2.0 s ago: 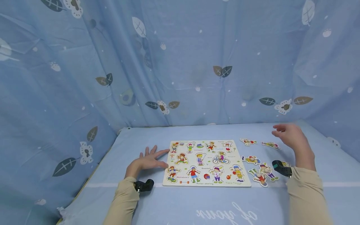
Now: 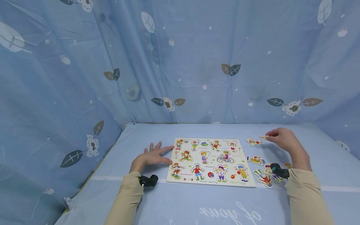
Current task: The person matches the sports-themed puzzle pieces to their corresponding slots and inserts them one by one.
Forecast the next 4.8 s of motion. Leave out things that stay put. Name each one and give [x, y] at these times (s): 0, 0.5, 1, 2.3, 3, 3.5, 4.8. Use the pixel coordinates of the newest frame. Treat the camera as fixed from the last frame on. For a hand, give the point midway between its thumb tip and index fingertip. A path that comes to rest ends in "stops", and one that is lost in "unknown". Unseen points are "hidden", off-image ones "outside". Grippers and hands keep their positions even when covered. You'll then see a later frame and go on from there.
puzzle piece of child in green top: [265, 137] [255, 134] [244, 132] [194, 142] [194, 145] stops
right hand: [265, 138] [254, 134] [242, 131] [191, 141] [191, 147] [190, 148] [193, 148]

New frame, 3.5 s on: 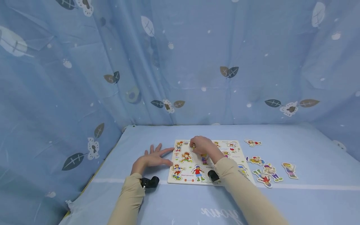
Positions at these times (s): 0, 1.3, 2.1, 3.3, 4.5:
right hand: [190, 149] [194, 149] [237, 152] [256, 163] [255, 160]

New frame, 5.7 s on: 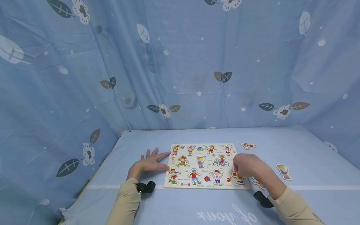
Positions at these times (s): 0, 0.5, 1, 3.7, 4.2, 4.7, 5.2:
puzzle piece of blond child in purple with stick: [284, 172] [284, 172] [284, 172] hidden hidden [276, 155] [244, 149]

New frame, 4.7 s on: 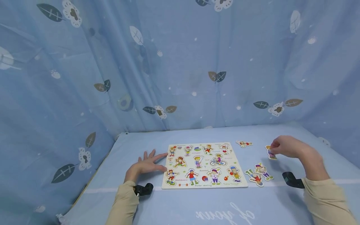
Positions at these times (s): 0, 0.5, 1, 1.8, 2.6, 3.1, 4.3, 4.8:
puzzle piece of blond child in purple with stick: [272, 152] [240, 148] [208, 153] [198, 161] stops
right hand: [271, 153] [238, 149] [206, 154] [197, 159] [195, 159] [196, 161] [207, 140] [230, 132]

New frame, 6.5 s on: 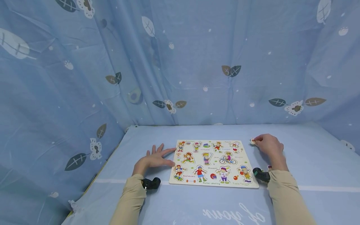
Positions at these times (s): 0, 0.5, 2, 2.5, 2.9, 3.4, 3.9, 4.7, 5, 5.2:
puzzle piece of child in red top: [254, 142] [249, 137] [235, 146] stops
right hand: [255, 143] [247, 137] [233, 148] [233, 148] [236, 141] [251, 138] [276, 157] [273, 175] stops

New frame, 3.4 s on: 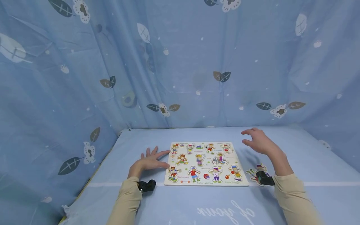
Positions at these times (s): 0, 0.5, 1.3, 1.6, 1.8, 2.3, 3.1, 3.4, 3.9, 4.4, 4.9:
puzzle piece of player in purple cap and white jersey: [262, 169] [262, 169] [264, 171] [264, 171] [264, 169] [265, 167] [244, 162] [230, 164] [216, 172] stops
right hand: [241, 139] [264, 156] [261, 172] [261, 172] [262, 171] [264, 168] [241, 161] [228, 164] [217, 171] [213, 176] [214, 176]

